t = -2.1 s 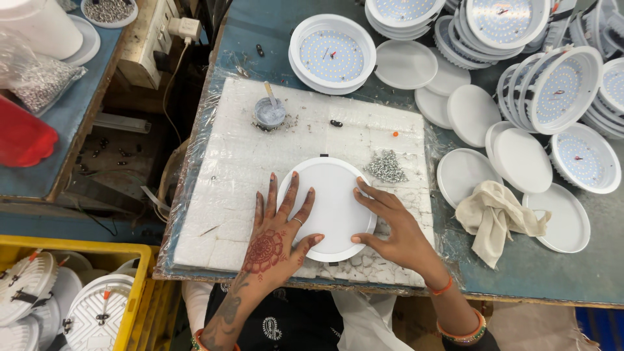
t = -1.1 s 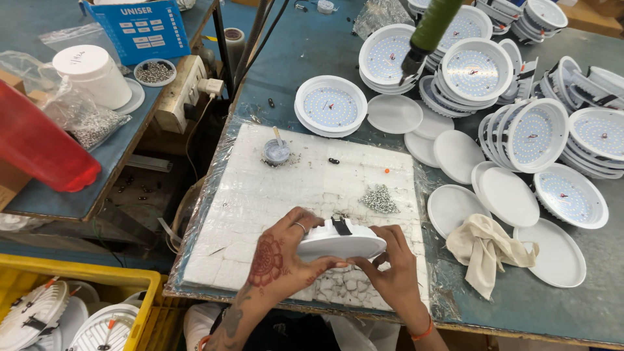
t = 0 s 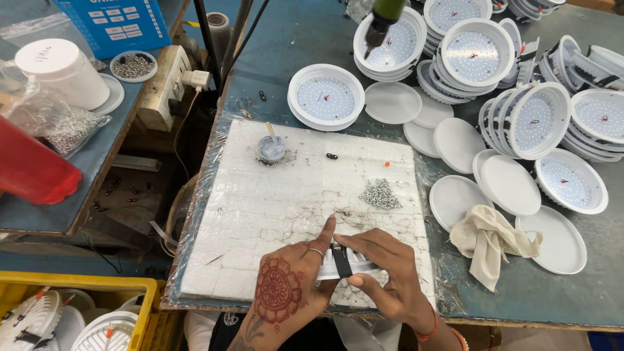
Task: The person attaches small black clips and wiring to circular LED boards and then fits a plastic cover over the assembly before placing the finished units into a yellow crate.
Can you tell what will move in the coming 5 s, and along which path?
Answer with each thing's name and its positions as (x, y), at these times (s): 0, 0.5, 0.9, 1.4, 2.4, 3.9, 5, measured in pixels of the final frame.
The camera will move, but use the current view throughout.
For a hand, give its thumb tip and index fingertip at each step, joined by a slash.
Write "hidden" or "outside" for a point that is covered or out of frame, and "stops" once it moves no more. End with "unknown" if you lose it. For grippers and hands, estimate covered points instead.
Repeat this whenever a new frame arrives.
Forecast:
round white LED light with cover and black clips: (345, 263) (336, 274) (332, 280) (336, 271) (338, 255) (337, 248) (344, 242)
green electric screwdriver: (384, 16) (384, 16) (384, 16) (384, 16) (384, 16) outside outside
left hand: (338, 276)/(331, 213) (333, 282)/(352, 248) (322, 285)/(343, 254) (321, 278)/(341, 245) (332, 270)/(336, 233) (336, 263)/(340, 226) (351, 256)/(351, 217)
right hand: (350, 280)/(344, 237) (360, 251)/(359, 265) (354, 253)/(352, 265) (366, 234)/(347, 250) (403, 146)/(400, 140) (371, 120)/(368, 104) outside/(461, 40)

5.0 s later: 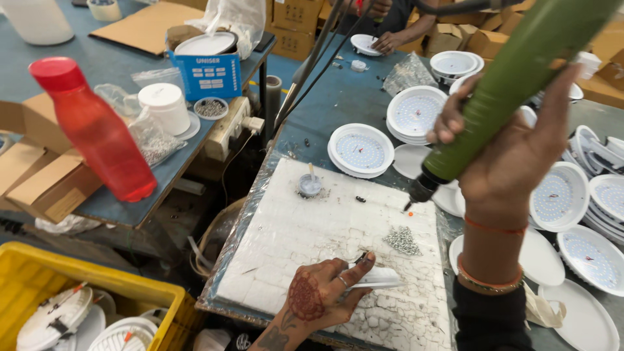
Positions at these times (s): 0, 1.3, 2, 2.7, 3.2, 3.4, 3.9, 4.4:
round white LED light with cover and black clips: (365, 278) (359, 290) (356, 275) (340, 268) (360, 278) (365, 284) (364, 289) (354, 301)
green electric screwdriver: (502, 88) (504, 214) (515, 195) (456, 100) stops
left hand: (369, 293)/(375, 254) (364, 306)/(380, 271) (371, 289)/(375, 252) (316, 262)/(281, 222) (371, 299)/(360, 242) (375, 305)/(353, 240) (372, 305)/(356, 246) (371, 323)/(360, 258)
right hand: (583, 100)/(476, 116) (618, 262)/(449, 240) (581, 237)/(454, 229) (376, 286)/(381, 258) (373, 293)/(363, 254) (377, 290)/(365, 266) (373, 297)/(369, 269) (380, 290)/(369, 285)

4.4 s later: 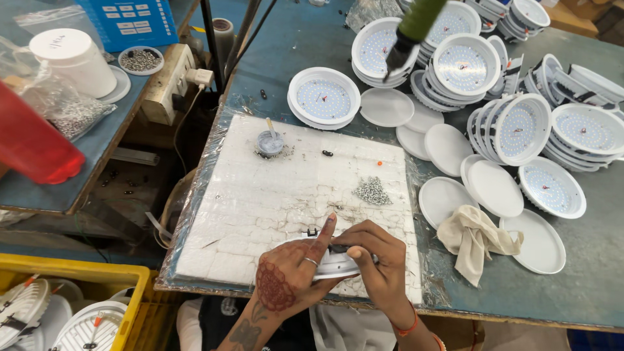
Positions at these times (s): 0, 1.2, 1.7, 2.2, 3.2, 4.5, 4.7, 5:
round white LED light with cover and black clips: (327, 258) (335, 249) (342, 242) (343, 236) (342, 235) (343, 234) (340, 229) (340, 230)
green electric screwdriver: (414, 29) (414, 29) (414, 29) (414, 29) (414, 29) outside outside outside
left hand: (345, 276)/(329, 216) (339, 264)/(341, 233) (350, 259)/(346, 228) (350, 257)/(344, 218) (350, 256)/(349, 218) (351, 252)/(350, 218) (351, 247)/(347, 209) (349, 250)/(343, 211)
right hand: (351, 245)/(340, 241) (356, 225)/(336, 232) (360, 159)/(352, 157) (361, 146)/(358, 142) (378, 123)/(377, 108) outside outside (558, 37)/(445, 54)

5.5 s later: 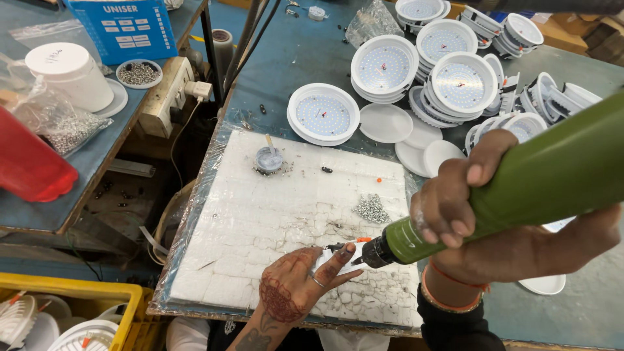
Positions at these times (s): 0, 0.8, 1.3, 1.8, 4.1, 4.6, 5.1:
round white LED light with cover and black clips: (334, 259) (333, 258) (334, 264) (331, 268) outside outside hidden
green electric screwdriver: (512, 190) (492, 207) (456, 230) (424, 233) hidden (472, 181) (480, 37)
left hand: (353, 272)/(350, 242) (355, 272)/(351, 240) (363, 284)/(362, 247) (370, 289)/(370, 251) outside outside (84, 249)/(73, 246)
right hand: outside/(480, 189) (617, 237)/(472, 206) (551, 268)/(489, 239) (524, 242)/(497, 248) unknown

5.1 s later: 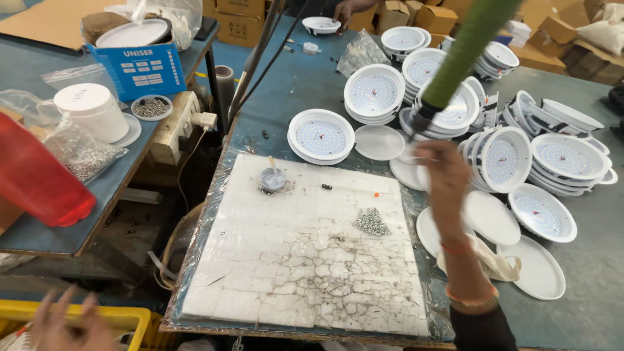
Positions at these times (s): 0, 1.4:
round white housing with exposed LED board: (321, 136) (322, 246)
left hand: (96, 273)/(85, 270) (255, 241)/(253, 236)
right hand: (415, 155)/(414, 146) (372, 261)/(361, 253)

